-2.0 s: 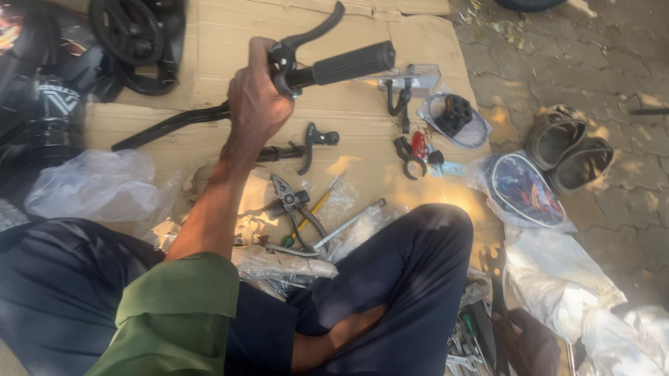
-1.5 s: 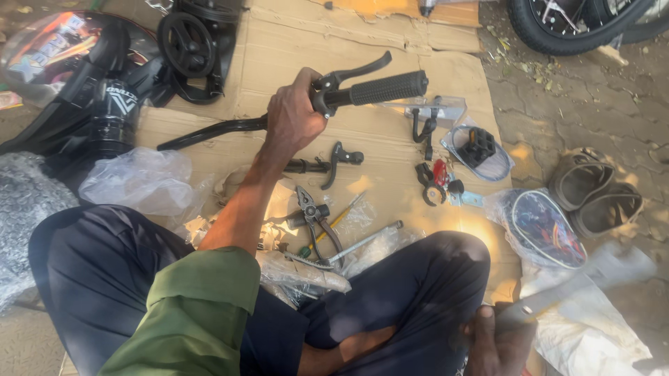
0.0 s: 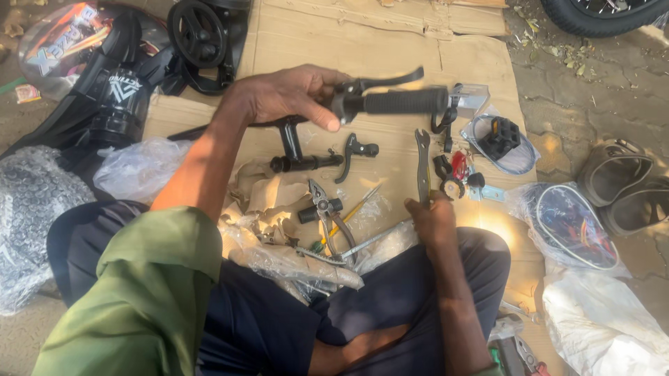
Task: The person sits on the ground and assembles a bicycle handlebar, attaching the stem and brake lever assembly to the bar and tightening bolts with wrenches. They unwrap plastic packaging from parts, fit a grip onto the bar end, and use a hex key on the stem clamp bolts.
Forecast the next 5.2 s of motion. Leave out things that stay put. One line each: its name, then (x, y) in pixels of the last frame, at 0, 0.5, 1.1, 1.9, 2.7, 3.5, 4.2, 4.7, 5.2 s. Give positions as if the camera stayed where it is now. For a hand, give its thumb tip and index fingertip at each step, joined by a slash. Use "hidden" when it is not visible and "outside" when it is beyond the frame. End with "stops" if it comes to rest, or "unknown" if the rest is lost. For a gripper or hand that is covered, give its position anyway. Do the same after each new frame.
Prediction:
black handlebar with stem: (282, 117) (296, 95) (329, 134) (313, 100) (316, 95) (320, 97) (320, 96) (315, 96) (307, 95)
flat steel wrench: (423, 178) (399, 182) (385, 184) stops
black brake lever: (352, 151) (352, 151) (352, 151) (352, 151) (409, 153) (445, 54) (433, 63) (424, 62) (362, 73)
left hand: (335, 129)/(360, 95) (401, 60)/(392, 42) (302, 34)/(280, 56) (293, 41)/(296, 44) (383, 64)/(369, 94) (385, 72)/(385, 81) (381, 48)/(390, 89) (376, 71)/(382, 101) (374, 83)/(378, 72)
right hand: (409, 200)/(418, 195) (402, 191)/(409, 182) (418, 242)/(418, 211) (343, 131)/(348, 106) (393, 164)/(407, 136) (420, 22)/(399, 60) (468, 50)/(437, 48) (425, 98)/(430, 74) (382, 103)/(362, 84)

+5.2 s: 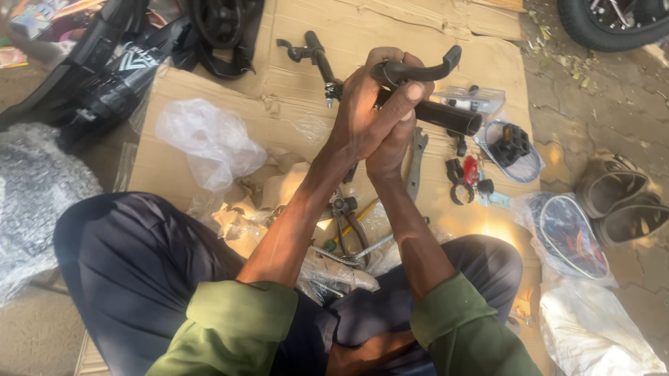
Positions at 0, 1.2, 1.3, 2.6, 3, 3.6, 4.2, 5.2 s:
flat steel wrench: (414, 172) (414, 172) (414, 172) (414, 172) (414, 172) (414, 172) (410, 179) (494, 196)
black brake lever: (397, 73) (410, 72) (409, 74) (427, 91) (446, 84) (450, 83) (411, 77) (411, 73)
black rubber grip: (341, 207) (414, 203) (437, 206) (514, 120) (491, 121) (472, 106) (469, 121) (458, 113)
left hand: (418, 88)/(415, 74) (421, 107)/(414, 104) (419, 109)/(411, 102) (403, 110)/(411, 92) (417, 102)/(401, 101) (414, 106)/(426, 94) (395, 97)/(387, 99) (396, 92)/(389, 91)
right hand: (411, 105)/(387, 81) (420, 221)/(423, 198) (442, 228)/(442, 202) (494, 152)/(510, 152) (494, 150)/(514, 110) (457, 111)/(460, 128) (399, 211)/(413, 205) (493, 227)/(487, 225)

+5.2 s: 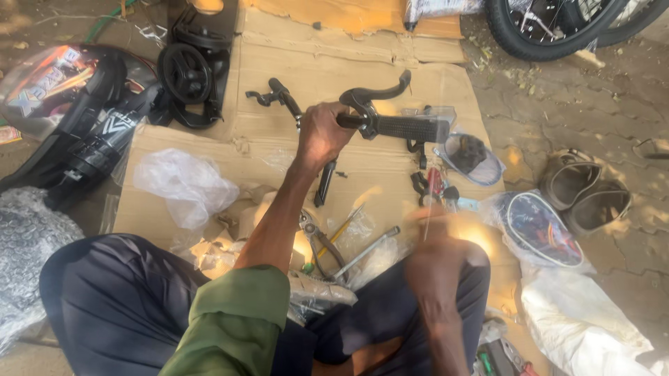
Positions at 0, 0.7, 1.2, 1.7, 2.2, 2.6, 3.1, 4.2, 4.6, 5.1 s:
black handlebar with stem: (311, 121) (309, 122) (310, 122) (331, 155) (375, 170) (338, 150) (335, 143) stops
flat steel wrench: (431, 193) (443, 163) (435, 167) (389, 190) (387, 202) stops
black brake lever: (364, 100) (358, 104) (358, 102) (345, 183) (355, 244) (228, 109) (228, 100) (233, 95) (230, 101) (233, 102)
black rubber grip: (408, 128) (400, 134) (400, 130) (379, 237) (341, 300) (191, 140) (188, 133) (189, 119) (185, 122) (184, 124)
left hand: (355, 118)/(348, 118) (353, 119)/(352, 113) (348, 125)/(350, 118) (364, 177)/(350, 169) (375, 231)/(373, 214) (269, 121)/(276, 126) (229, 104)/(238, 110) (240, 96)/(242, 105) (221, 92)/(238, 104) (226, 99)/(234, 104)
right hand: (450, 224)/(447, 224) (418, 224)/(418, 233) (405, 229)/(413, 236) (391, 206)/(421, 185) (417, 147)/(417, 107) (430, 156)/(428, 129) (405, 152)/(415, 125) (414, 155)/(428, 130) (414, 151)/(427, 127) (411, 149)/(424, 126)

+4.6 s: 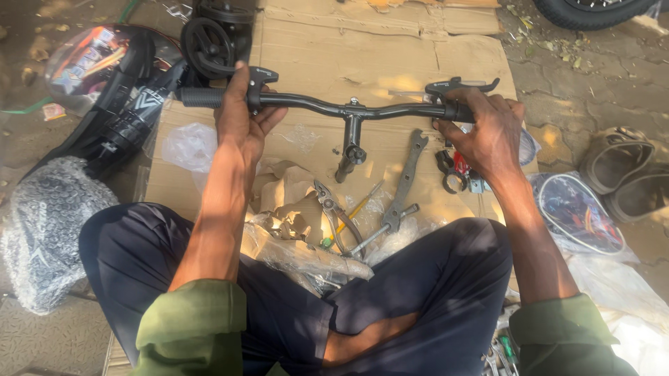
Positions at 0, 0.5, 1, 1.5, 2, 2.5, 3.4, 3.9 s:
black handlebar with stem: (354, 112) (353, 112) (358, 118) (378, 25) (364, 62) stops
black brake lever: (251, 76) (253, 78) (255, 79) (265, 67) (275, 54) (286, 41) stops
black rubber grip: (209, 98) (207, 100) (213, 101) (230, 87) (248, 72) (265, 58) stops
crumpled plastic and brown paper wrapping: (305, 259) (305, 259) (305, 259) (305, 259) (305, 259) (306, 291) (246, 284) (342, 268)
left hand: (242, 67)/(259, 80) (246, 74)/(255, 80) (238, 67)/(262, 81) (318, 93)/(286, 57) (286, 275)/(283, 201) (281, 267)/(299, 202) (261, 178)/(250, 151) (253, 257)/(238, 177)
right hand: (436, 127)/(451, 102) (433, 124)/(447, 101) (442, 138)/(445, 96) (447, 86)/(466, 45) (422, 132)/(426, 103) (369, 264)/(388, 244) (299, 276)/(281, 239) (394, 229)/(406, 182)

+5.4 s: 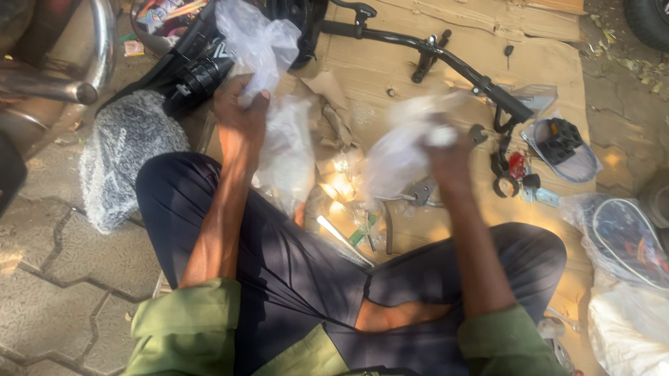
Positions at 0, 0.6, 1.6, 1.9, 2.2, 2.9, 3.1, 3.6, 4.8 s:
translucent white plastic bag: (256, 44) (261, 38) (305, 111) (307, 109) (359, 97) (500, 104) (559, 105) (335, 137) (341, 116)
crumpled plastic and brown paper wrapping: (408, 151) (382, 140) (324, 132) (336, 124) (352, 116) (470, 117) (507, 114) (345, 147) (331, 119)
clear plastic bag: (284, 157) (284, 157) (316, 190) (310, 153) (263, 80) (354, 115) (354, 115) (314, 149) (302, 135)
left hand: (269, 92)/(262, 77) (253, 83)/(250, 70) (320, 191)/(309, 183) (285, 167)/(291, 153) (230, 78)/(241, 39) (257, 119)/(272, 103) (332, 150)/(324, 115) (311, 180)/(313, 179) (359, 190)/(387, 145)
right hand: (414, 144)/(421, 120) (390, 175)/(384, 151) (292, 144)/(319, 106) (304, 138)/(320, 116) (348, 111)/(350, 106) (529, 125)/(506, 107) (535, 113)/(511, 95) (333, 119)/(349, 104) (327, 145)/(364, 141)

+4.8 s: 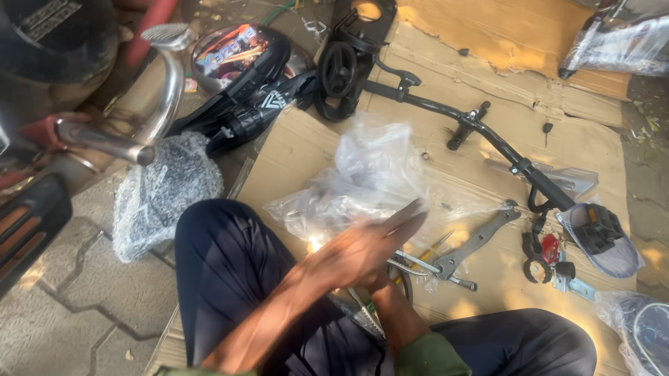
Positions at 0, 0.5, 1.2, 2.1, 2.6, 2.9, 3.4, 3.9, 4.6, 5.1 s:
translucent white plastic bag: (371, 172) (337, 214) (341, 209) (371, 177) (458, 174) hidden hidden hidden hidden hidden
crumpled plastic and brown paper wrapping: (366, 193) (337, 224) (337, 219) (371, 182) (458, 179) hidden hidden hidden hidden hidden
clear plastic bag: (334, 204) (363, 187) (356, 193) (378, 170) (463, 167) hidden hidden hidden hidden hidden
left hand: (378, 251)/(415, 212) (374, 216)/(363, 184) (362, 155)/(372, 168) (356, 160)/(368, 162) (388, 155)/(387, 146) (337, 134)/(352, 145) (313, 136)/(327, 141) (311, 138)/(329, 149) (299, 135)/(311, 149) unknown
right hand: (351, 195)/(389, 198) (351, 213)/(356, 203) (361, 203)/(373, 171) (372, 161)/(396, 154) (460, 195)/(489, 174) unknown

